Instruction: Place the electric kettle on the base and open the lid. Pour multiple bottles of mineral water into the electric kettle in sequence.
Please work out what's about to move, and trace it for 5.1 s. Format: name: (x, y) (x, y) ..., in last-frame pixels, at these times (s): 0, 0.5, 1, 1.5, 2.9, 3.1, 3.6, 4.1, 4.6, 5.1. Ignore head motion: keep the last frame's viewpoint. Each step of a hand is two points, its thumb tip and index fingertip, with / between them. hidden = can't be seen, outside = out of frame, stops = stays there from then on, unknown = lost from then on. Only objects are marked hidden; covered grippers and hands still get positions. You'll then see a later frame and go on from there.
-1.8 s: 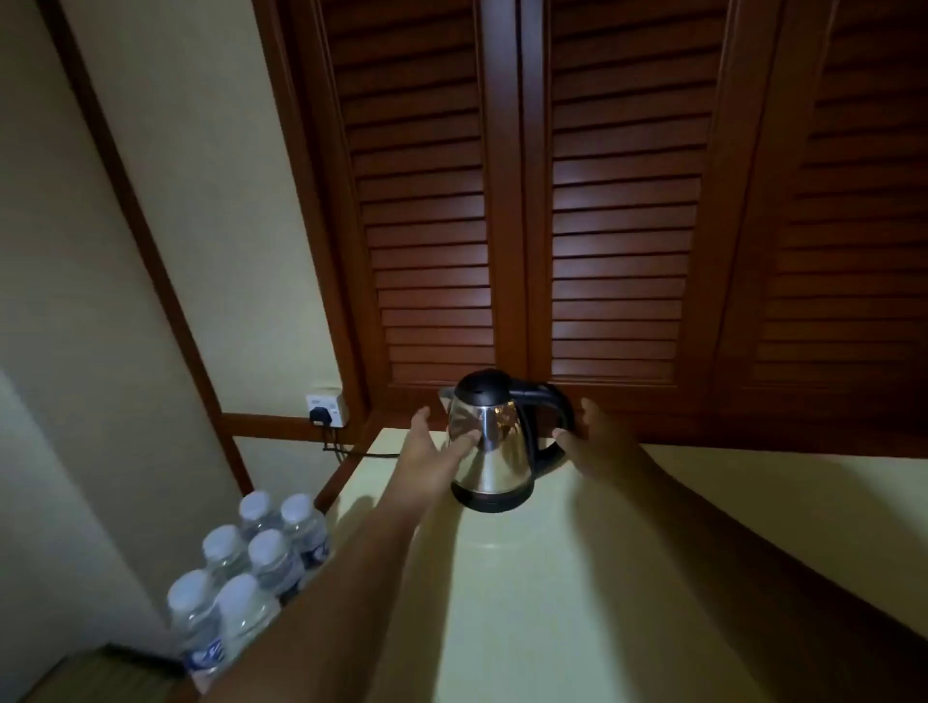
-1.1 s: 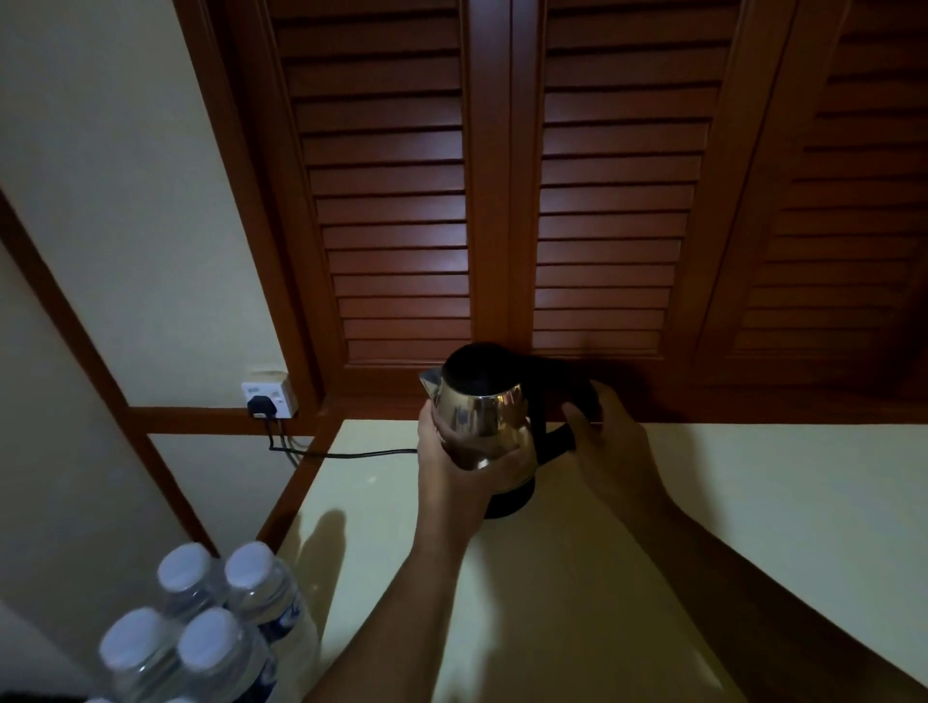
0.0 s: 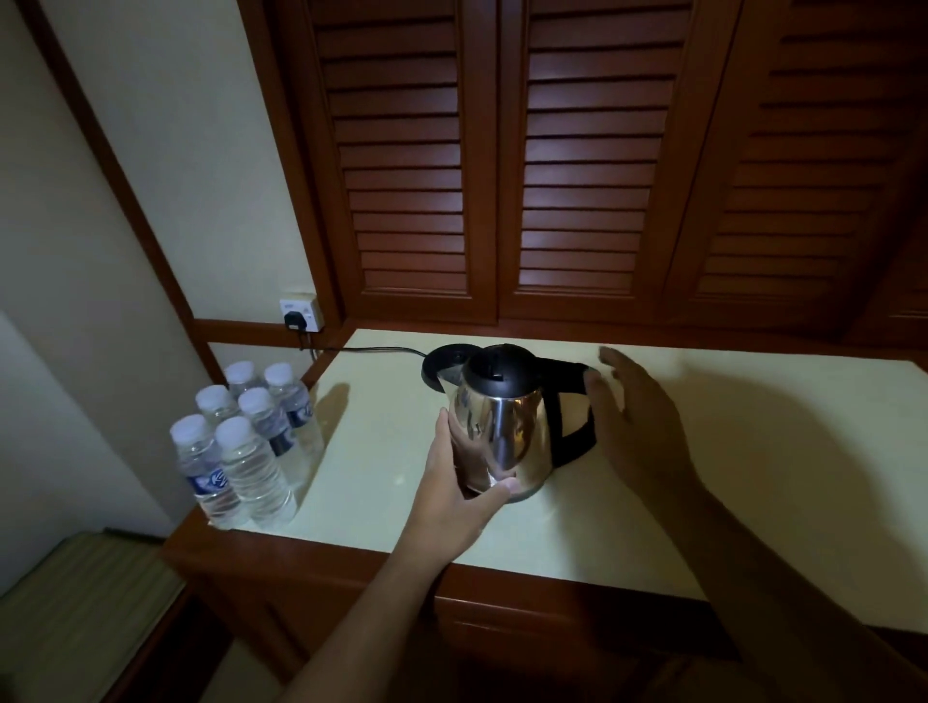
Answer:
clear unlabelled water bottle: (257, 474) (257, 474) (257, 474) (257, 474) (257, 474) (257, 474) (257, 474) (276, 475) (458, 476) (523, 499)
white bottle cap: (233, 431) (233, 431) (233, 431) (233, 431) (233, 431) (233, 431) (233, 431) (266, 428) (461, 423) (550, 423)
left hand: (525, 482)/(456, 401) (517, 482)/(454, 404) (517, 487)/(466, 413) (483, 482)/(431, 419) (458, 440)/(450, 416) (452, 443)/(444, 417) (228, 515)/(226, 495) (266, 521)/(224, 480) (464, 521)/(440, 461) (508, 533)/(518, 477)
right hand: (591, 374)/(599, 350) (491, 345)/(525, 353) (620, 366)/(598, 360) (542, 460)/(543, 425) (498, 455)/(535, 410) (501, 461)/(531, 416) (245, 463)/(241, 430) (235, 448)/(258, 423) (429, 437)/(441, 420) (566, 435)/(515, 409)

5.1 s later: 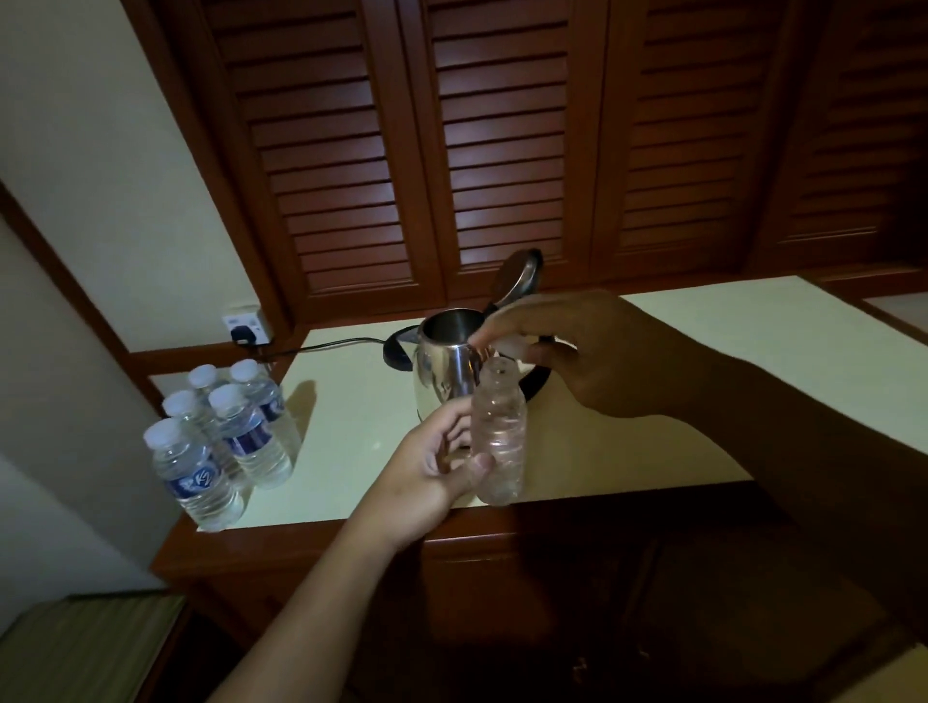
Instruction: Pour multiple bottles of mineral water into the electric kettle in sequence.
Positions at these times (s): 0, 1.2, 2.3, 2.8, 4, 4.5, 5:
clear unlabelled water bottle: (499, 433) (397, 351) (408, 296) (408, 289) (483, 467) (592, 463) (843, 338)
white bottle cap: (509, 345) (532, 436) (532, 436) (532, 436) (546, 439) (672, 424) hidden
left hand: (490, 456)/(490, 408) (396, 378)/(386, 325) (373, 320)/(418, 270) (370, 322)/(419, 271) (466, 464)/(477, 436) (589, 440)/(617, 489) (828, 339)/(856, 391)
right hand: (524, 352)/(477, 335) (514, 457)/(555, 405) (521, 448)/(546, 406) (528, 440)/(547, 408) (544, 459)/(537, 433) (676, 442)/(652, 406) (892, 289)/(914, 329)

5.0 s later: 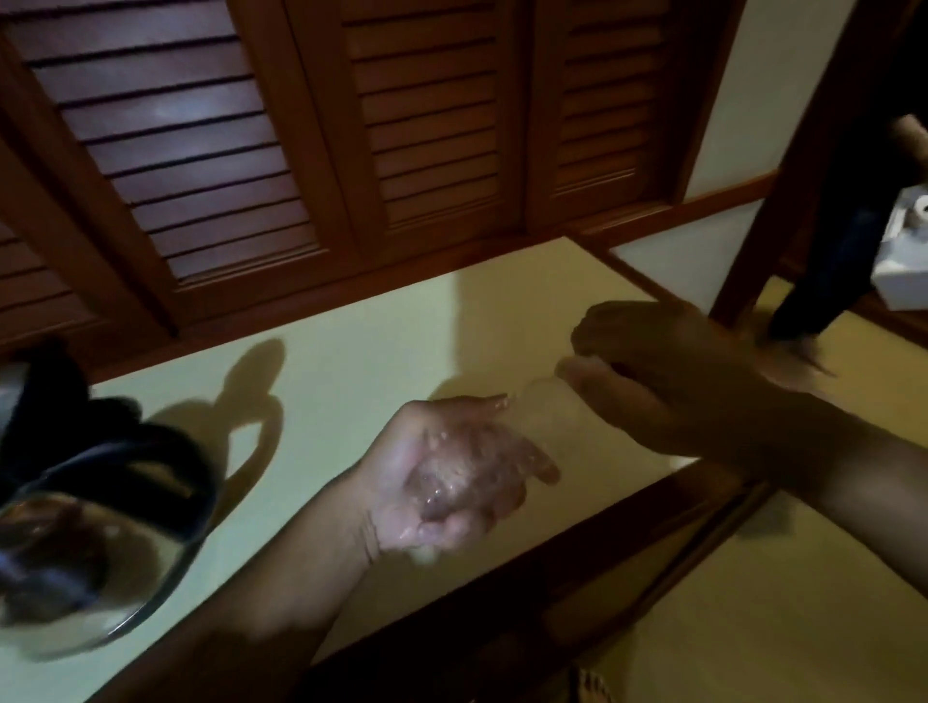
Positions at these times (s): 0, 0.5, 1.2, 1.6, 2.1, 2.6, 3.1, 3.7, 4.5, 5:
clear unlabelled water bottle: (500, 449) (590, 245) (565, 206) (562, 206) (556, 213) stops
left hand: (510, 417)/(549, 488) (590, 267)/(575, 240) (577, 219)/(560, 209) (576, 229)/(555, 220) (496, 288)/(502, 260) (239, 577)/(207, 524) outside outside outside outside
right hand: (558, 352)/(598, 391) (602, 178)/(608, 212) (587, 252)/(585, 242) (584, 253)/(584, 238) (536, 270)/(526, 245) (291, 522)/(247, 506) outside outside outside outside

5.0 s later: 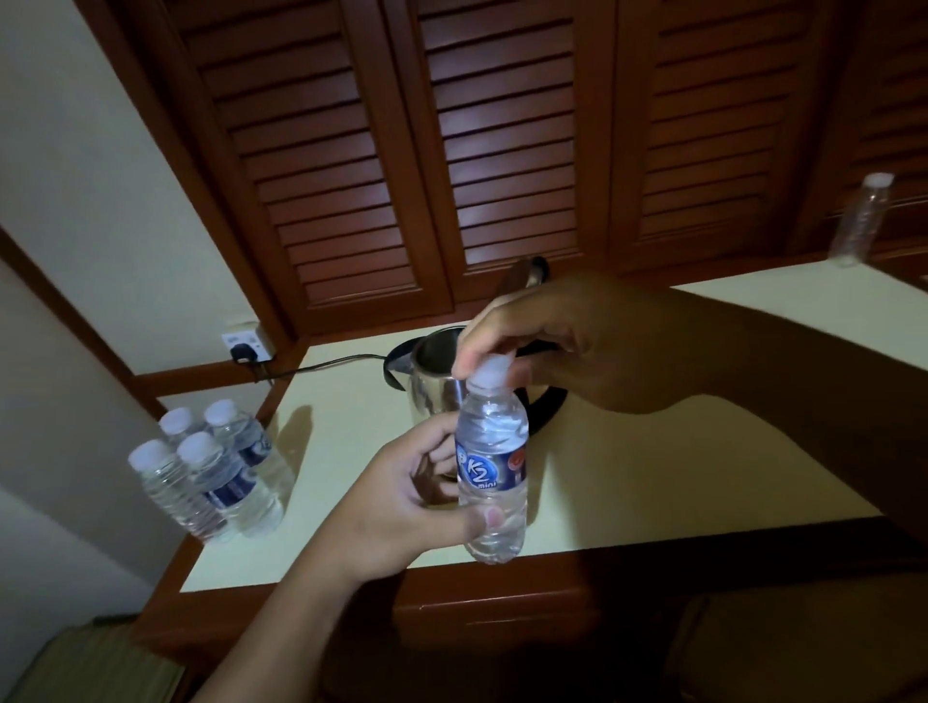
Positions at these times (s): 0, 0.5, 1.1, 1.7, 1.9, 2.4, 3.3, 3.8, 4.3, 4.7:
blue-labelled water bottle: (492, 464) (461, 476) (414, 461) (378, 346) (380, 337) (399, 325) (408, 329) (403, 472) (436, 583) (558, 531)
white bottle cap: (490, 371) (495, 397) (544, 475) (543, 474) (543, 474) (543, 474) (543, 474) (517, 466) (511, 511) (630, 471)
left hand: (496, 509)/(496, 432) (478, 519)/(465, 454) (433, 490)/(410, 429) (369, 366)/(368, 310) (359, 351)/(384, 290) (350, 351)/(403, 288) (351, 348)/(408, 292) (407, 475)/(397, 443) (425, 558)/(447, 527) (539, 506)/(575, 547)
right hand: (504, 373)/(456, 363) (495, 417)/(475, 387) (528, 492)/(550, 468) (521, 492)/(559, 430) (523, 489)/(559, 426) (526, 488)/(558, 424) (538, 481)/(539, 448) (511, 475)/(508, 456) (518, 533)/(490, 475) (630, 495)/(601, 437)

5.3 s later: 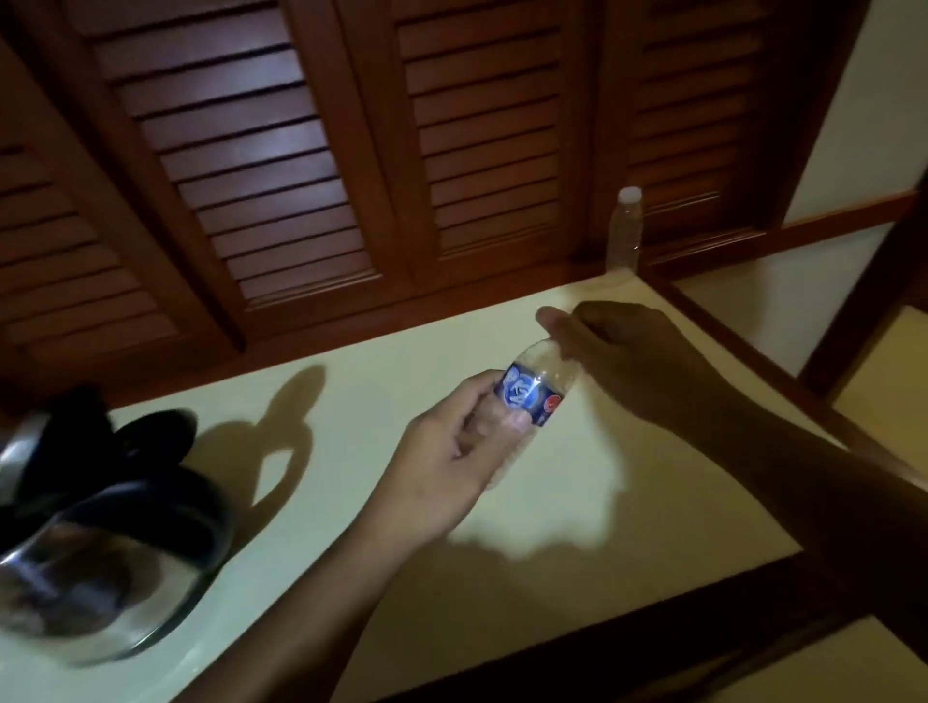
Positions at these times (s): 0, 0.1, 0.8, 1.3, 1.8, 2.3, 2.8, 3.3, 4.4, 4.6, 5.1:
blue-labelled water bottle: (525, 399) (570, 368) (598, 253) (596, 246) stops
white bottle cap: (422, 385) (457, 350) (597, 213) stops
white bottle cap: outside outside outside outside outside outside outside outside outside outside (169, 659)
left hand: (526, 417)/(528, 384) (571, 397)/(566, 353) (605, 270)/(586, 257) (615, 272)/(584, 259) (491, 373)/(488, 339) outside/(93, 672) outside outside outside outside outside
right hand: (545, 312)/(575, 365) (583, 287)/(589, 329) (641, 302)/(634, 305) (638, 310)/(632, 310) (542, 352)/(526, 327) (183, 678)/(134, 650) outside outside outside outside (173, 660)/(182, 659)

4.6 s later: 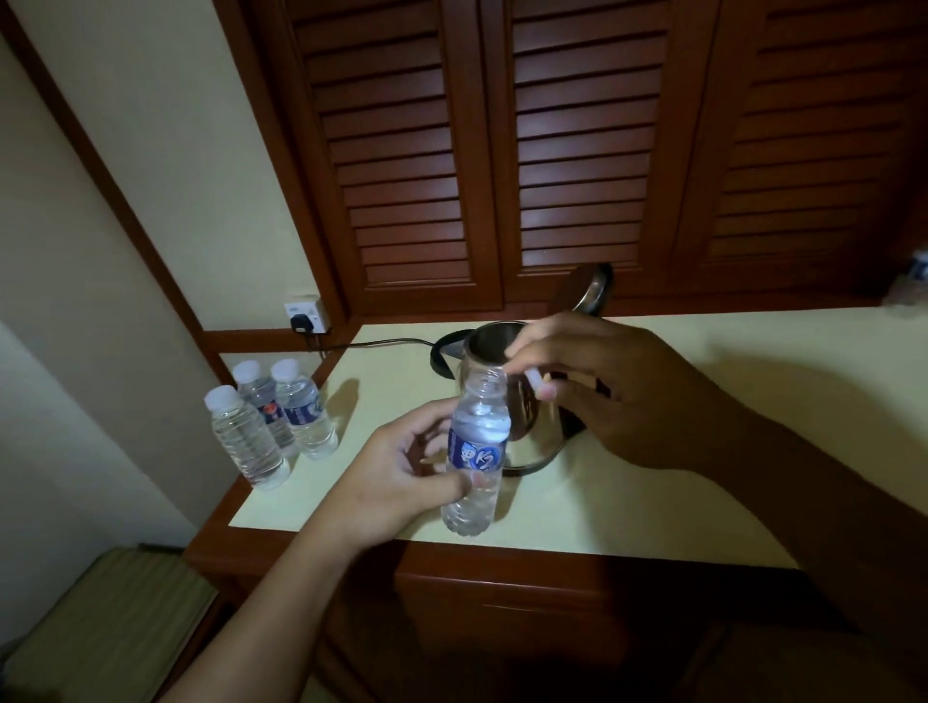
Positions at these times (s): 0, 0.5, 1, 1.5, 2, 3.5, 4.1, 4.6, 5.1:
blue-labelled water bottle: (477, 452) (447, 382) (434, 332) (441, 302) (454, 295) (568, 450) (911, 415) outside outside
white bottle cap: (535, 380) (581, 474) (571, 473) (571, 473) (571, 473) (638, 416) (901, 327) outside outside
left hand: (470, 482)/(480, 408) (458, 400)/(449, 339) (433, 342)/(454, 282) (413, 336)/(470, 285) (428, 328)/(482, 284) (556, 436)/(579, 416) (924, 387)/(909, 439) outside outside
right hand: (541, 381)/(509, 372) (579, 477)/(577, 481) (555, 482)/(598, 429) (556, 483)/(594, 434) (559, 483)/(591, 434) (641, 428)/(623, 393) outside outside outside

